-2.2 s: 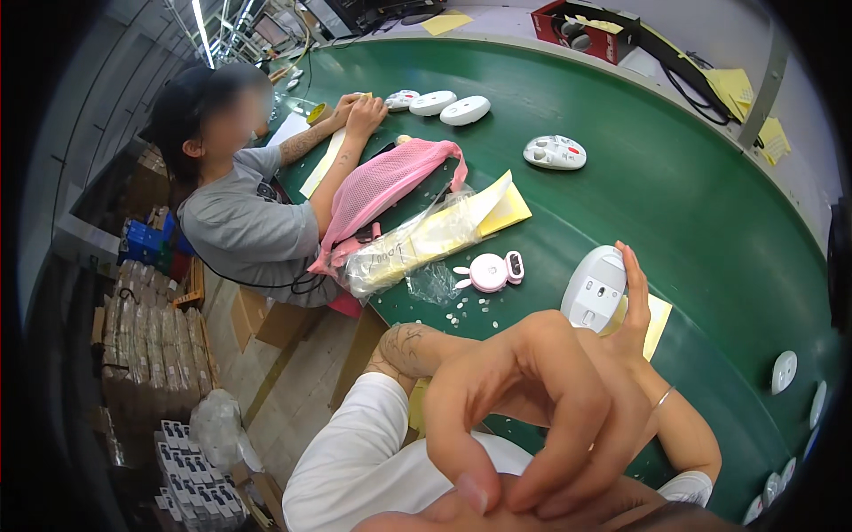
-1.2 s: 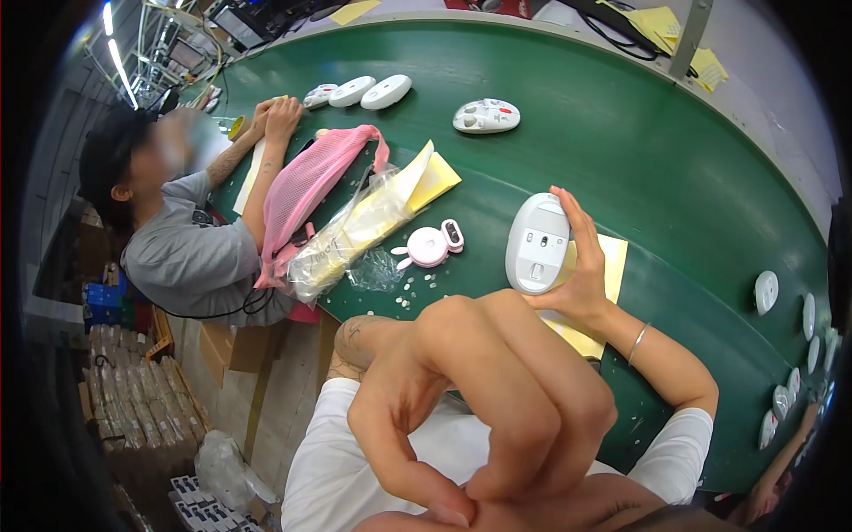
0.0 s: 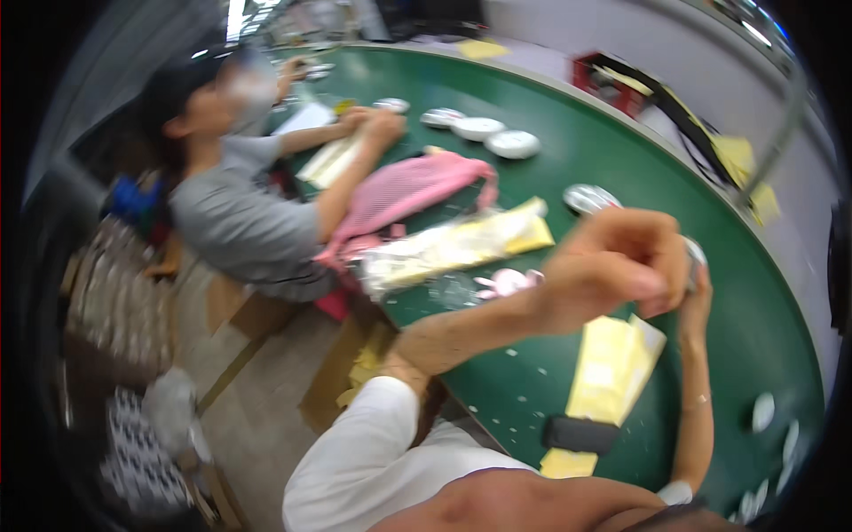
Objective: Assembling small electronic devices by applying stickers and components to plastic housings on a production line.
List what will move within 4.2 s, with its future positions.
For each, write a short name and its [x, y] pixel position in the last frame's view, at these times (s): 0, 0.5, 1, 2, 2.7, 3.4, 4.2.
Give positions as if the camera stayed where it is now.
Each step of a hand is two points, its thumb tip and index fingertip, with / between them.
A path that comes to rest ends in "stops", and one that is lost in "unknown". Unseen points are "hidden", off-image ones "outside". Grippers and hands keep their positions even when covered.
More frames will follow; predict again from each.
white computer mouse: [591, 199] [591, 199] [591, 199] [598, 312] [592, 277] [603, 307] hidden
left hand: [648, 300]/[639, 297] [609, 340]/[599, 330] [610, 346]/[598, 337] [586, 247]/[625, 296] [594, 254]/[622, 276] [608, 282]/[630, 309] unknown
right hand: [701, 263]/[686, 245] [679, 279]/[696, 247] [652, 246]/[665, 204] [587, 278]/[610, 289] [641, 324]/[649, 309] [602, 377]/[610, 356] [610, 367]/[614, 360]

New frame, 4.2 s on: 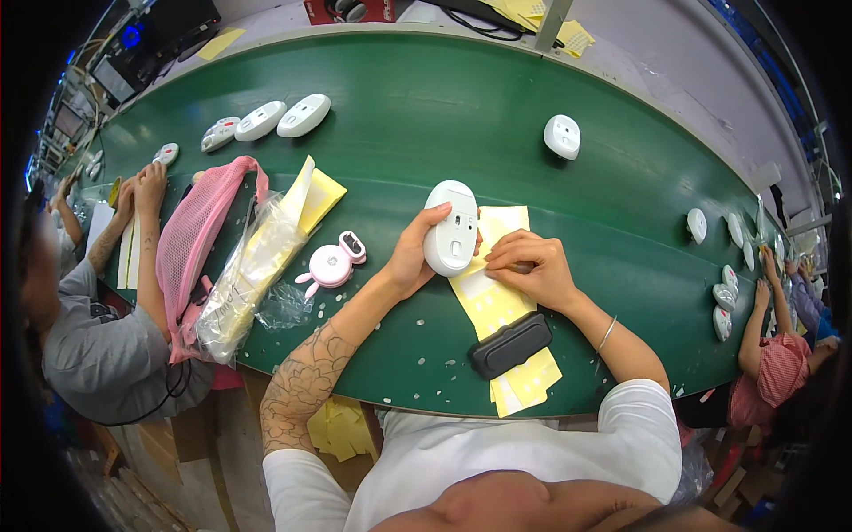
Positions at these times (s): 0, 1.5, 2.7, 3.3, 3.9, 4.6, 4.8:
white computer mouse: hidden [453, 233] [452, 234] [447, 234] [458, 366] [498, 358] [485, 363]
small white sticker: [485, 265] [478, 288] [484, 295] [479, 287] stops
right hand: [493, 274]/[492, 266] [497, 292]/[501, 289] [507, 303]/[509, 295] [496, 292]/[503, 286] [491, 279]/[495, 276] [493, 295]/[497, 291] [496, 299]/[499, 294]

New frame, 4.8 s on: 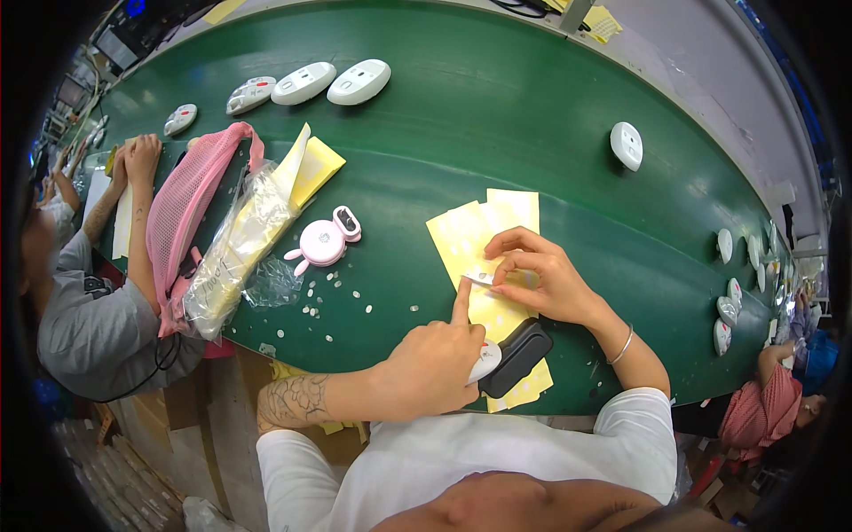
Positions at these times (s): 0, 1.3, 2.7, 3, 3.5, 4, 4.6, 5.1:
white computer mouse: [482, 360] [487, 336] [429, 205] [434, 205] [463, 205] [448, 218] [455, 228] [455, 232]
small white sticker: [481, 279] [512, 252] [496, 269] [506, 263] [542, 250] [483, 237] [479, 233] [476, 235]
left hand: [464, 388]/[455, 347] [468, 367]/[468, 325] [410, 189]/[464, 175] [417, 185]/[464, 178] [450, 185]/[479, 178] [419, 192]/[466, 181] [410, 205]/[465, 198] [409, 204]/[461, 199]
right hand: [499, 290]/[503, 286] [527, 258]/[533, 252] [510, 281]/[516, 281] [512, 274]/[521, 273] [539, 250]/[557, 253] [491, 232]/[513, 221] [471, 241]/[496, 230] [470, 242]/[496, 232]

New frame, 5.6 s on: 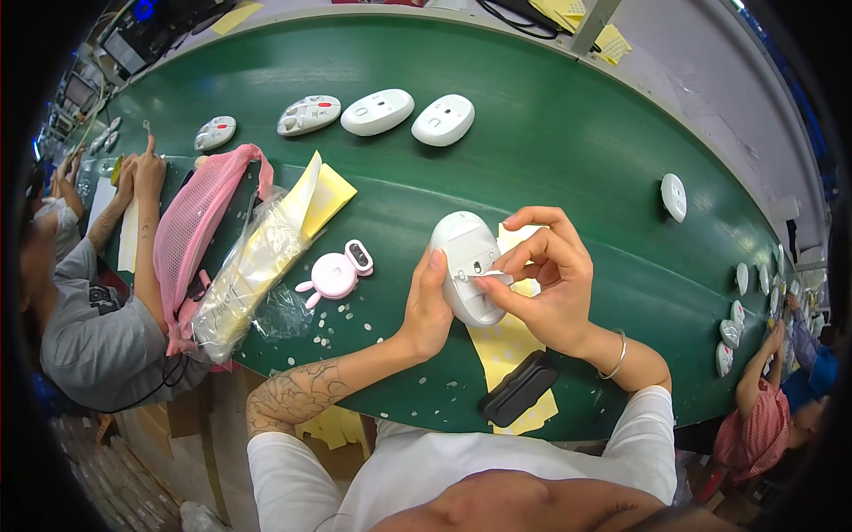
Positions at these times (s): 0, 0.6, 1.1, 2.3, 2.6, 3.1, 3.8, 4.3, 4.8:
small white sticker: [487, 277] [488, 278] [489, 278] [488, 280] [488, 278] [487, 278] [486, 280] [485, 281] [462, 275]
right hand: [483, 282]/[505, 273] [483, 285]/[507, 274] [485, 286]/[513, 275] [484, 287]/[507, 277] [484, 287]/[507, 277] [483, 285]/[506, 276] [481, 282]/[505, 275] [480, 284]/[503, 275] [488, 272]/[512, 245]

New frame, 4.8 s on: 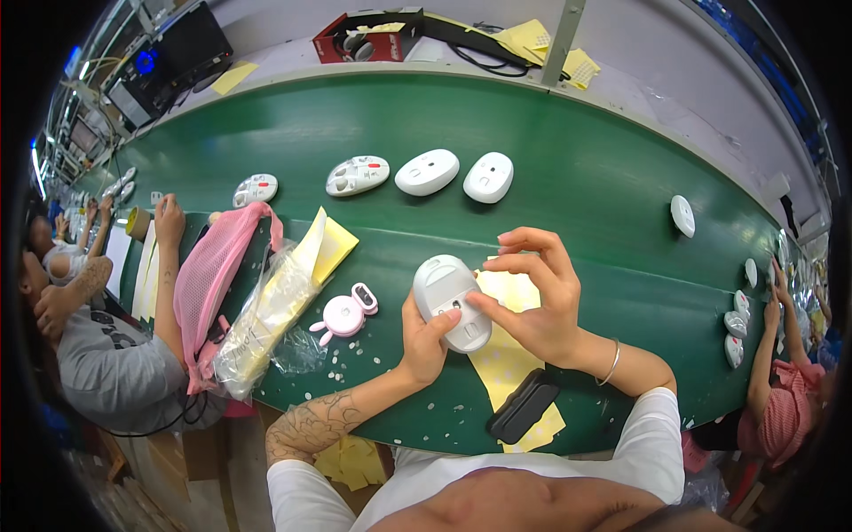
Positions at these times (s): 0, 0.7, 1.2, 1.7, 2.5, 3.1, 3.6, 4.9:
white computer mouse: [451, 303] [449, 310] [462, 310] [458, 304] [603, 209] [614, 222] stops
white computer mouse: [357, 176] [357, 176] [357, 176] [357, 176] [357, 176] [375, 190] [403, 289] [469, 406]
yellow sticker backing sheet: [502, 363] [502, 363] [502, 363] [502, 363] [502, 363] [502, 363] [502, 363] [488, 352]
left hand: [451, 308]/[458, 271] [433, 291]/[456, 275] [481, 310]/[482, 282] [448, 292]/[441, 259] [501, 338]/[524, 299] [509, 350]/[520, 333] [490, 332]/[499, 302] [452, 428]/[467, 399]
right hand: [476, 298]/[492, 271] [458, 317]/[453, 261] [479, 283]/[465, 266] [461, 310]/[467, 271] [607, 191]/[613, 186] [404, 198]/[369, 163] [456, 293]/[483, 227] [546, 421]/[523, 389]

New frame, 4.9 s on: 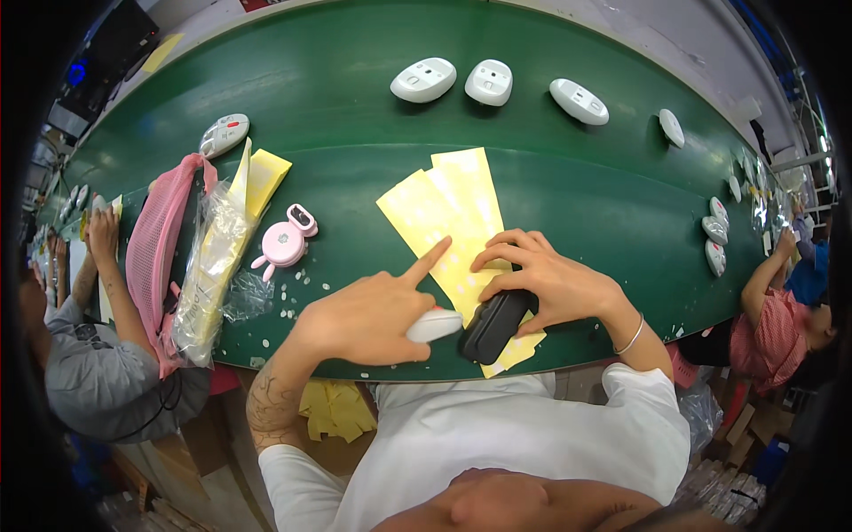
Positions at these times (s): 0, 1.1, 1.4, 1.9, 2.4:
white computer mouse: [429, 325] [359, 392] [289, 493] [323, 436] [479, 326]
yellow sticker backing sheet: [447, 262] [376, 324] [269, 432] hidden hidden
black oblong case: [495, 323] [446, 198] stops
left hand: [417, 354]/[430, 318] [360, 426]/[346, 355] [299, 491]/[278, 464] [322, 434]/[321, 430] [477, 343]/[491, 308]
right hand: [524, 335]/[492, 300] [461, 220]/[458, 170] [470, 219]/[460, 163] [483, 229]/[483, 169] [520, 360]/[510, 327]

